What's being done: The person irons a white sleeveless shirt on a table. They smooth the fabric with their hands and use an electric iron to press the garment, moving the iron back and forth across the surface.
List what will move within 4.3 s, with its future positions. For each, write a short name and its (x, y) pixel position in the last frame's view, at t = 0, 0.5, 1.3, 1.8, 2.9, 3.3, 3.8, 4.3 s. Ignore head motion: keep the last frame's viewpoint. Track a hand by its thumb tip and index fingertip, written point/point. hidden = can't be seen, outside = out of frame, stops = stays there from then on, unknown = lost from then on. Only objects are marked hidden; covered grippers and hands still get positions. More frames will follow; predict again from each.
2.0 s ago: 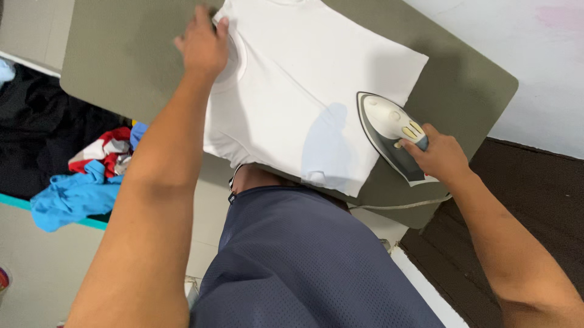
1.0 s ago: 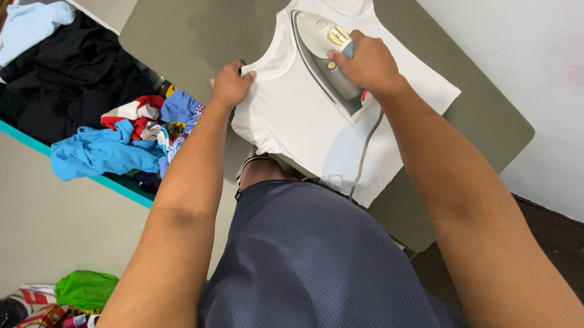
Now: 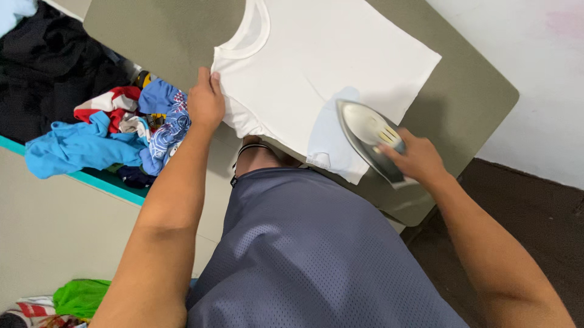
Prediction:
white and grey electric iron: (374, 141) (307, 82) (376, 170) (284, 116) (302, 135) (290, 125) (373, 182) (410, 203)
left hand: (216, 73)/(211, 78) (216, 75)/(210, 76) (222, 85)/(207, 87) (217, 89)/(211, 91) stops
right hand: (379, 146)/(391, 140) (309, 85)/(329, 75) (382, 179)/(395, 171) (286, 123)/(302, 110) (308, 146)/(321, 130) (294, 134)/(308, 118) (378, 191)/(391, 181) (419, 213)/(429, 215)

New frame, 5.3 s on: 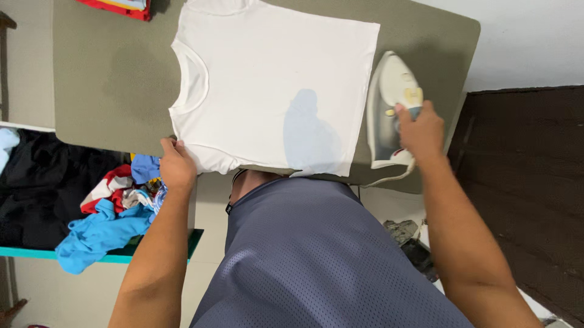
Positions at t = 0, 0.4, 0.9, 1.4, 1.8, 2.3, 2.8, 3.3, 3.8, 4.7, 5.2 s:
white and grey electric iron: (394, 111) (368, 101) (444, 81) (457, 98) (450, 117) (420, 121) stops
white shirt: (276, 89) (272, 88) (272, 106) (272, 108) (265, 99) (266, 97) (263, 67) (257, 77) (253, 78) (215, 62) (215, 62)
left hand: (180, 142)/(174, 143) (179, 144)/(173, 144) (173, 152)/(169, 153) (178, 156)/(170, 156) (179, 157)/(165, 155) (174, 126)/(167, 125) (166, 72)/(164, 67) (184, 129)/(169, 128) (187, 133)/(180, 134) (216, 126)/(211, 102) (210, 125)/(190, 96)
right hand: (397, 103)/(417, 106) (372, 94)/(387, 101) (459, 92)/(469, 83) (454, 123)/(479, 115) (422, 143)/(436, 135) (332, 142)/(348, 135) (354, 91)/(362, 89) (257, 149)/(258, 145) (231, 142)/(230, 133) (228, 129)/(226, 110) (260, 142)/(257, 121)

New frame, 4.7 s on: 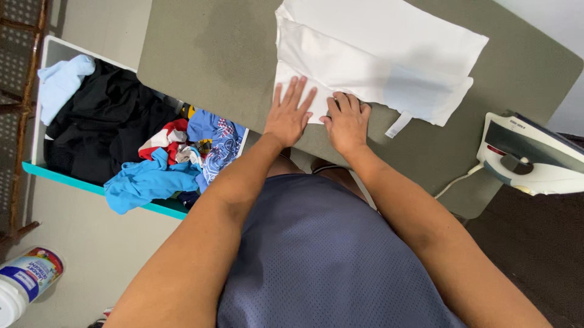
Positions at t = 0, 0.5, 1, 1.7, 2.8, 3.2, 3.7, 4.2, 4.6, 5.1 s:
white and grey electric iron: (531, 155) (531, 155) (562, 140) (511, 110) (295, 107) (314, 118) (277, 98) (290, 113) (316, 130) (279, 126)
left hand: (311, 114)/(314, 88) (310, 114)/(298, 78) (318, 130)/(313, 93) (253, 134)/(245, 122) (246, 127)/(221, 90) (248, 128)/(215, 90) (245, 127)/(207, 89) (246, 127)/(207, 88) (246, 127)/(206, 89) (245, 127)/(200, 92)
right hand: (323, 121)/(329, 101) (358, 147)/(361, 123) (510, 176)/(541, 168) (510, 156)/(522, 138) (294, 112)/(315, 103) (313, 124)/(336, 116) (276, 99)/(295, 84) (292, 118)/(310, 104) (320, 139)/(336, 122) (282, 131)/(299, 113)

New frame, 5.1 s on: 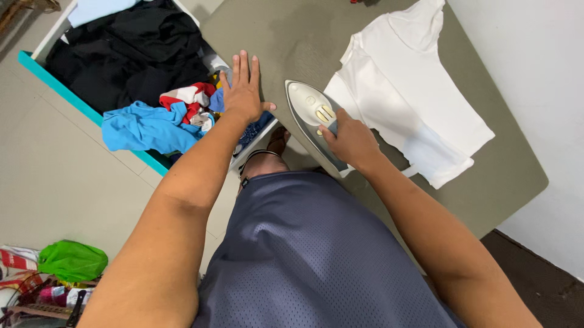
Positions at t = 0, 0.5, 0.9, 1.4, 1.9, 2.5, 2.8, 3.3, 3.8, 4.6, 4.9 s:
white and grey electric iron: (316, 123) (349, 135) (335, 105) (371, 162) (486, 238) (465, 249) (454, 249) (446, 238) stops
white shirt: (411, 100) (411, 100) (411, 100) (411, 100) (411, 100) (392, 115) (392, 116) (375, 106) (355, 130) (357, 130) (360, 130)
left hand: (275, 108)/(252, 55) (275, 107)/(253, 52) (276, 107)/(254, 53) (273, 104)/(252, 48) (295, 87)/(288, 53) (305, 56)/(296, 58) (279, 65)/(276, 71) (263, 92)/(258, 93) (253, 109)/(244, 109) (333, 34)/(325, 22) (323, 45)/(319, 36)
right hand: (320, 128)/(338, 121) (352, 142)/(368, 141) (336, 108)/(355, 108) (374, 175)/(385, 164) (476, 269)/(492, 257) (429, 249)/(454, 256) (415, 246)/(431, 260) (397, 169)/(405, 174) (355, 226)/(356, 227) (407, 132)/(414, 122) (377, 85)/(384, 74)

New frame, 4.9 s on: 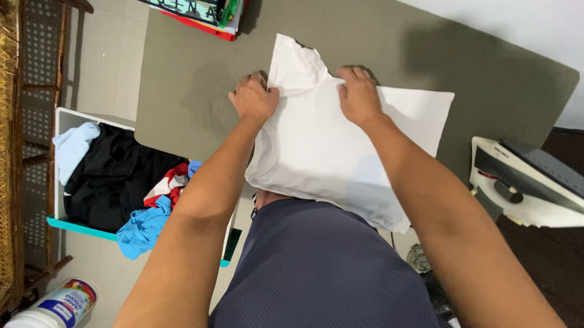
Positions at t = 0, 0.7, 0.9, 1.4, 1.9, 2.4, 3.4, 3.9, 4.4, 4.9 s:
white and grey electric iron: (525, 187) (525, 187) (525, 187) (525, 187) (525, 187) (541, 205) (406, 78) (316, 83) (295, 98) (322, 89)
white shirt: (345, 144) (342, 151) (342, 151) (338, 150) (349, 166) stops
left hand: (270, 91)/(263, 86) (282, 68)/(275, 66) (278, 63)/(273, 66) (280, 70)/(285, 56) (310, 92)/(305, 58) (280, 134)/(270, 107) (282, 166)/(242, 122) (282, 169)/(242, 127) stops
right hand: (341, 87)/(341, 74) (321, 69)/(326, 56) (324, 65)/(327, 59) (334, 64)/(342, 52) (420, 212)/(423, 210) (498, 216)/(514, 214) (453, 87)/(453, 61) (343, 81)/(329, 62) (315, 94)/(299, 79) (341, 94)/(334, 71)

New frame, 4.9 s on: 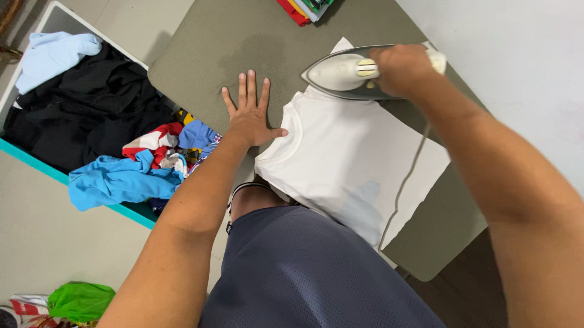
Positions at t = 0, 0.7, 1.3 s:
white and grey electric iron: (360, 72) (370, 69) (406, 73)
right hand: (374, 84)/(377, 61) (371, 72)/(388, 53) (411, 74)/(430, 58)

